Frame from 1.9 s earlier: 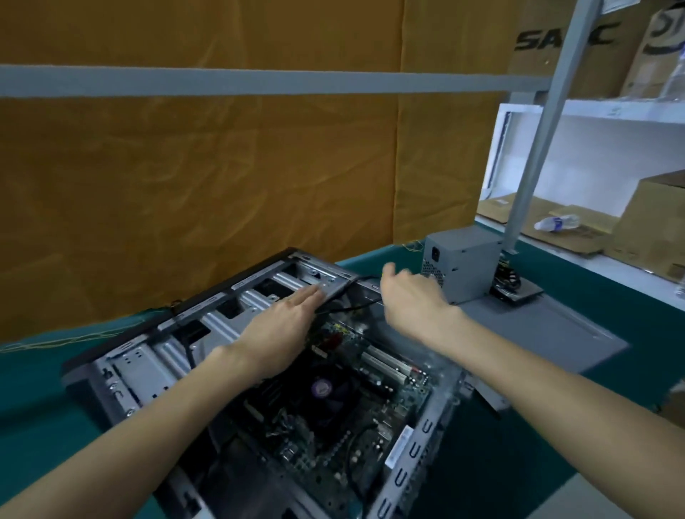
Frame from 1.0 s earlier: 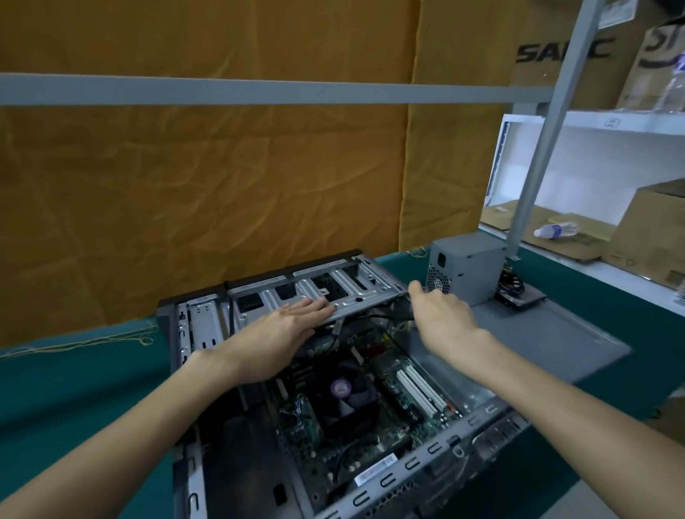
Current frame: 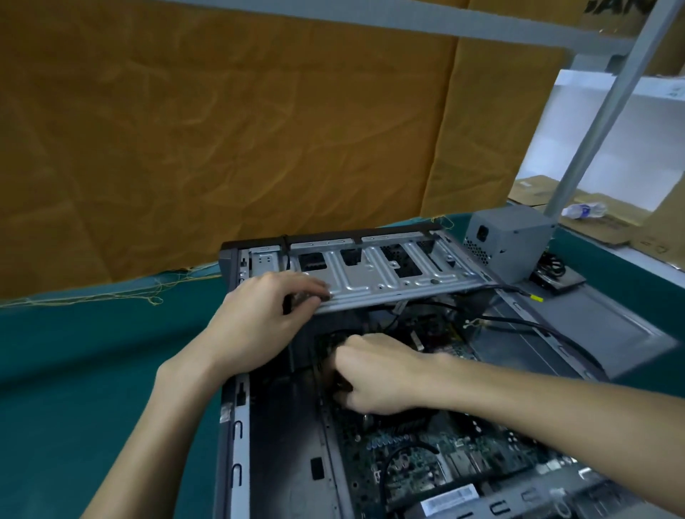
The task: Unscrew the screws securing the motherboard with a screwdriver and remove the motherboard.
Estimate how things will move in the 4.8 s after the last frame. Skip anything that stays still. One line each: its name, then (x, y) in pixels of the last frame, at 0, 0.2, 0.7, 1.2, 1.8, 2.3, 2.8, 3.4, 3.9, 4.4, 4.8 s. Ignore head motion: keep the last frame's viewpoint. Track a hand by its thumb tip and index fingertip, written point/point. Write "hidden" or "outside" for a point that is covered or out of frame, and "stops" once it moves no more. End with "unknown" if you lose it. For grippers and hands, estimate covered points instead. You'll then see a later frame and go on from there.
green motherboard with CPU fan: (428, 412) (428, 412) (428, 412) (428, 412) (428, 412) (428, 412) (428, 412) (428, 412) (428, 412) (428, 412) (414, 410)
left hand: (319, 293)/(334, 289) (319, 296)/(333, 289) (317, 307)/(334, 291) stops
right hand: (337, 396)/(350, 385) (361, 377)/(358, 377) (337, 377)/(348, 371) (329, 377)/(342, 371) (330, 380)/(346, 374) (329, 377)/(340, 371) (329, 373)/(336, 368) (335, 376)/(343, 370) (337, 371)/(347, 375) (326, 339)/(333, 328) (323, 369)/(327, 352)

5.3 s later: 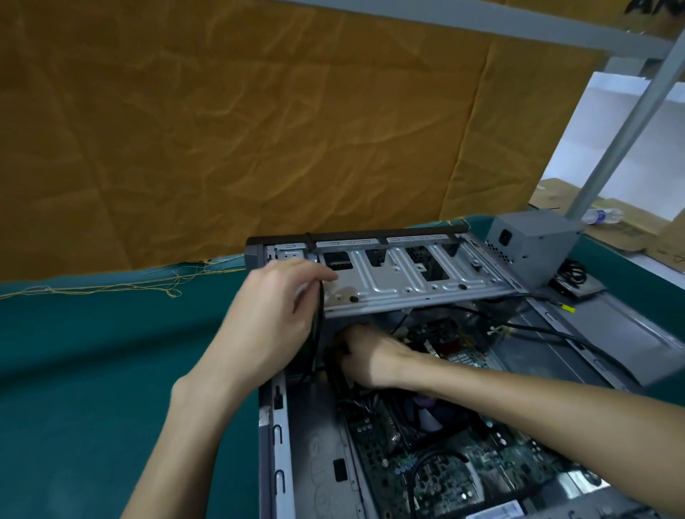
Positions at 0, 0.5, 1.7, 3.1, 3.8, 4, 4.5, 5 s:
left hand: (311, 280)/(336, 275) (315, 293)/(333, 288) (316, 294)/(334, 288) (315, 295)/(333, 291) (416, 353)/(422, 341) (432, 416)/(417, 389) (467, 439)/(429, 355) (456, 386)/(416, 334)
right hand: (334, 354)/(345, 361) (338, 357)/(345, 355) (341, 356)/(342, 353) (338, 338)/(332, 317) (422, 436)/(401, 368) (422, 440)/(416, 371) (503, 302)/(513, 279) (499, 297)/(519, 281)

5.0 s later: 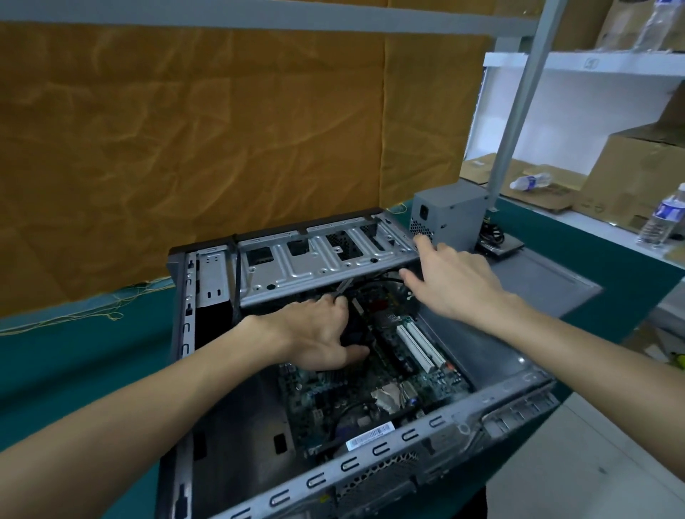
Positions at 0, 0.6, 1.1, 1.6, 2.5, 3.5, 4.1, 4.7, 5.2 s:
green motherboard with CPU fan: (364, 366) (376, 351) (379, 347) (371, 339) (366, 338) (398, 403) (371, 402) (401, 378) (412, 358)
left hand: (370, 347)/(340, 310) (382, 312)/(357, 307) (383, 311)/(360, 314) (372, 292)/(360, 306) (362, 279)/(358, 259) (395, 329)/(394, 288) (361, 336)/(342, 288) (406, 346)/(367, 290) (414, 351)/(397, 232)
right hand: (402, 263)/(420, 247) (394, 304)/(399, 328) (421, 336)/(423, 329) (441, 273)/(436, 263) (457, 288)/(445, 254) (471, 279)/(450, 254) (475, 277)/(454, 251) (468, 249)/(463, 256) (358, 318)/(364, 271)

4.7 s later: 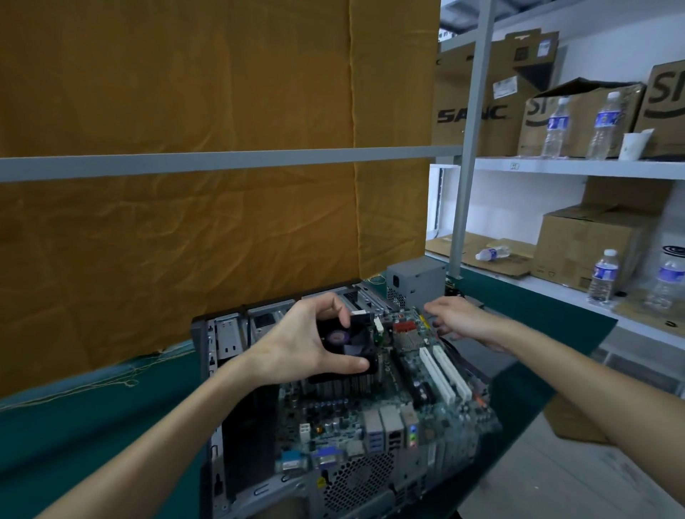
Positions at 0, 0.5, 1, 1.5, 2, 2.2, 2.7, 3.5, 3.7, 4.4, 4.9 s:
green motherboard with CPU fan: (369, 385) (379, 377) (372, 375) (391, 369) (399, 377) (402, 378) (409, 373) (366, 315) (361, 321) (353, 313) (350, 310)
left hand: (371, 361)/(345, 328) (379, 370)/(365, 292) (276, 346)/(296, 320) (316, 319)/(304, 343) (314, 326)/(299, 335) (318, 320)/(306, 338) (342, 325)/(346, 328) (306, 286)/(310, 284) (306, 296)/(317, 293) (312, 294)/(314, 295) (313, 303)/(319, 299)
right hand: (423, 304)/(423, 311) (338, 343)/(344, 320) (312, 365)/(350, 318) (359, 371)/(359, 304) (369, 378)/(362, 305) (375, 381)/(360, 312) (395, 376)/(386, 296) (380, 317)/(347, 277) (377, 314)/(336, 282) (348, 300)/(352, 246) (369, 285)/(390, 259)

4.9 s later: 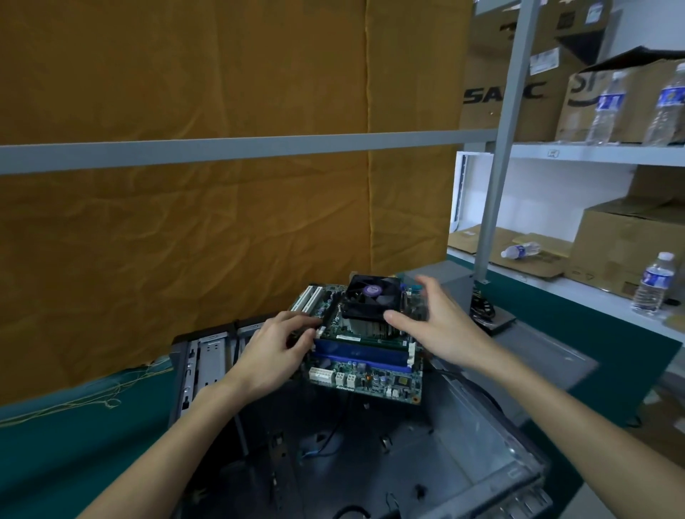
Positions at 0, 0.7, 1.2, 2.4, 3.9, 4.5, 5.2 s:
blue RAM stick: (362, 351) (362, 351) (362, 351) (426, 275) stops
green RAM stick: (356, 352) (356, 352) (356, 352) (356, 352) (356, 352) (356, 352) (452, 255)
left hand: (314, 326)/(322, 319) (309, 334)/(323, 321) (306, 334)/(324, 322) (355, 282)/(352, 275) (311, 332)/(343, 323) (311, 329)/(338, 316) (355, 273)/(363, 273)
right hand: (383, 311)/(410, 272) (409, 356)/(403, 326) (409, 345)/(414, 318) (451, 289)/(442, 280) (410, 353)/(420, 323) (416, 337)/(426, 309) (467, 268)/(468, 270)

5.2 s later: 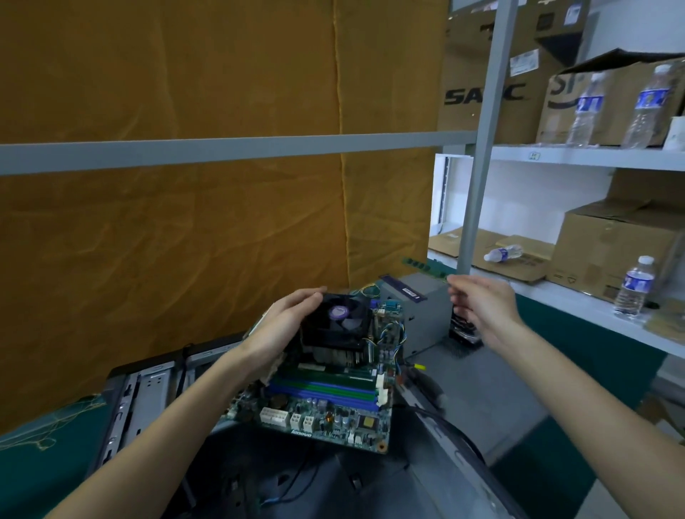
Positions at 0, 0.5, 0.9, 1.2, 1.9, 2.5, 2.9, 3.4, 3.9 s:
green RAM stick: (429, 268) (419, 281) (410, 281) (414, 285) stops
green RAM stick: (330, 376) (330, 376) (330, 376) (330, 376) (330, 376) (330, 376) (330, 376) (327, 375) (416, 273)
left hand: (320, 292)/(330, 290) (320, 302)/(328, 298) (318, 303)/(326, 298) (297, 312)/(307, 298) (272, 360)/(303, 332) (267, 363)/(301, 324) (267, 357)/(302, 329) (273, 336)/(297, 320) (327, 291)/(334, 284)
right hand: (445, 282)/(446, 284) (430, 285)/(434, 287) (422, 284)/(426, 286) (415, 293)/(421, 292) (376, 374)/(393, 343) (379, 377)/(394, 347) (378, 375)/(395, 347) (352, 378)/(358, 358) (440, 283)/(436, 281)

